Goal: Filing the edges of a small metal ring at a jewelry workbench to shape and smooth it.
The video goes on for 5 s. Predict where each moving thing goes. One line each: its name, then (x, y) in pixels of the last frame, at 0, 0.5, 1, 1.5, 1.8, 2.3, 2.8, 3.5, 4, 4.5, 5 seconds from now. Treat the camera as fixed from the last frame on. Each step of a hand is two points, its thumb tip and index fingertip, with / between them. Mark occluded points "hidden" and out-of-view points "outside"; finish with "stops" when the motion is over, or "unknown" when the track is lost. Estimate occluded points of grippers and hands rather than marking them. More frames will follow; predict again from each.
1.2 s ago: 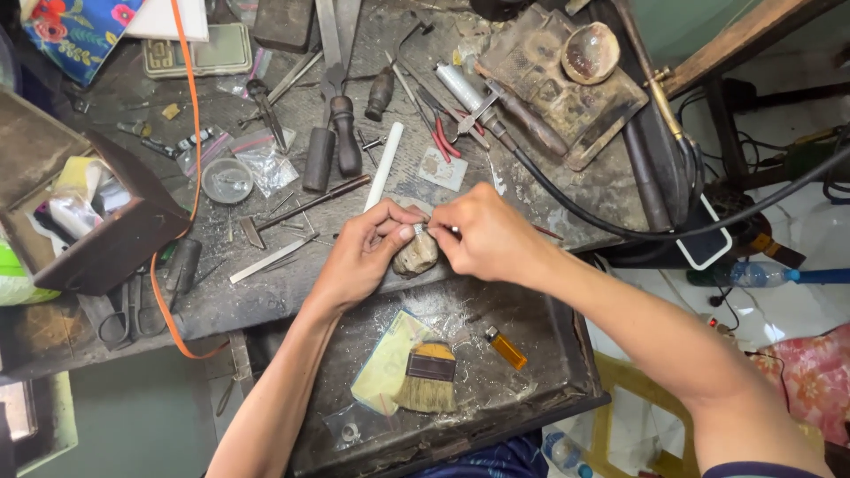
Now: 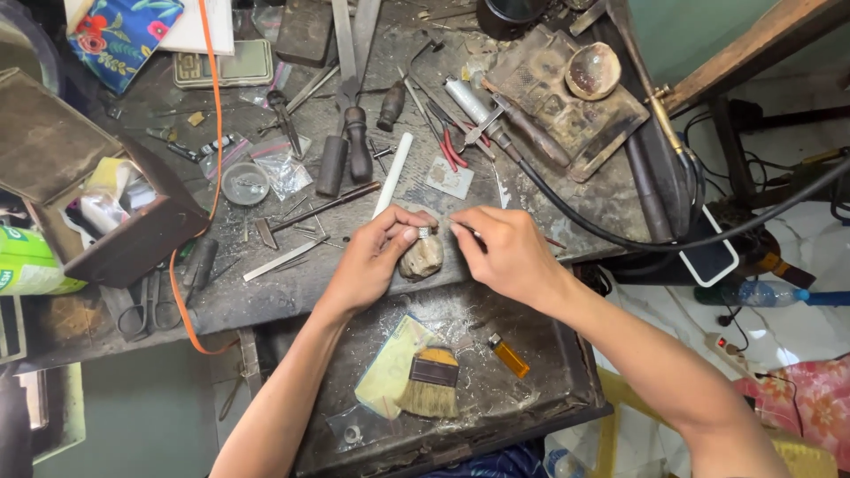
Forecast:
right hand: (454, 226)/(447, 226) (458, 231)/(438, 226) (446, 240)/(433, 234) (446, 238)/(430, 236) (445, 238)/(429, 236) (445, 236)/(430, 235) (445, 237)/(430, 236) (444, 236)/(440, 247) (443, 236)/(448, 249) stops

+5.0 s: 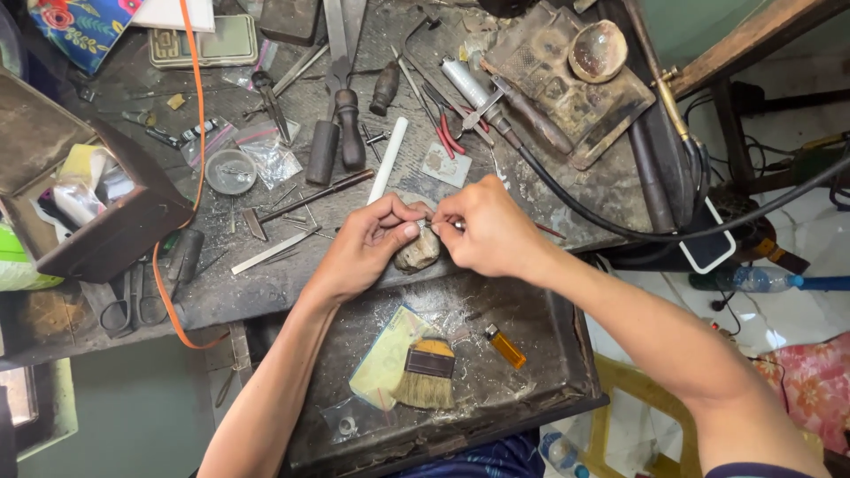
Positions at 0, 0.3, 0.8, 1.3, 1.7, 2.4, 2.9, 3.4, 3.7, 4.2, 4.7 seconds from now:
right hand: (441, 229)/(450, 245) (441, 229)/(451, 248) (439, 228)/(453, 245) (439, 228)/(455, 242) (439, 229)/(455, 244) (439, 230)/(456, 244) (439, 226)/(454, 235) (440, 225)/(447, 237) (447, 226)/(439, 224) (443, 230)/(428, 224) (442, 227)/(424, 221)

